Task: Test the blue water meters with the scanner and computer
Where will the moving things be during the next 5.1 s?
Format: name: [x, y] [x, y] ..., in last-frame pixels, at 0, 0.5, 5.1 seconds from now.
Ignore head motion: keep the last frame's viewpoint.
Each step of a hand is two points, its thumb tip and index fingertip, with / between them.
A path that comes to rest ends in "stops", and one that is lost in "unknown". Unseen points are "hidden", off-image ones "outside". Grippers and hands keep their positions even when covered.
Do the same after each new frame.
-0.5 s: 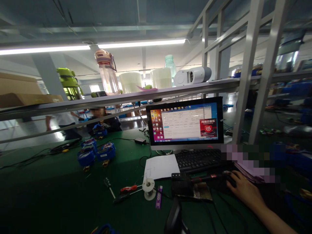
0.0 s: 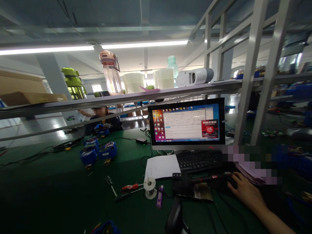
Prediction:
blue water meter: hidden outside [59, 178]
right hand: [229, 181]/[229, 175] [235, 174]/[233, 167] unknown

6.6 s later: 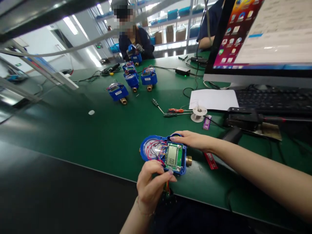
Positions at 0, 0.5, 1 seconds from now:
right hand: [169, 138]/[168, 142] [173, 142]/[169, 141] [173, 143]/[169, 141]

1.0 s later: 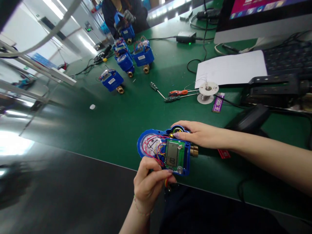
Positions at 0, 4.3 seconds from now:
left hand: [172, 174]/[170, 173] [174, 170]/[170, 166]
right hand: [174, 134]/[170, 132] outside

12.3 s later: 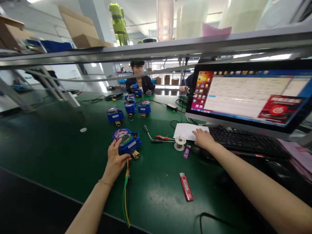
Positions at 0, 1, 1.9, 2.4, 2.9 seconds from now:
multicolored test cable: [126, 189] [140, 200] [138, 198] stops
white paper sheets: [190, 132] [186, 174] [173, 174] [174, 177] [174, 183]
left hand: [129, 156]/[129, 158] [143, 169]/[150, 166] [157, 190]/[161, 177] [161, 205]/[163, 190] [170, 215]/[168, 199]
right hand: [197, 142]/[193, 134] [189, 196]/[178, 178] [185, 187]/[188, 166] [200, 204]/[198, 184] outside/[211, 213]

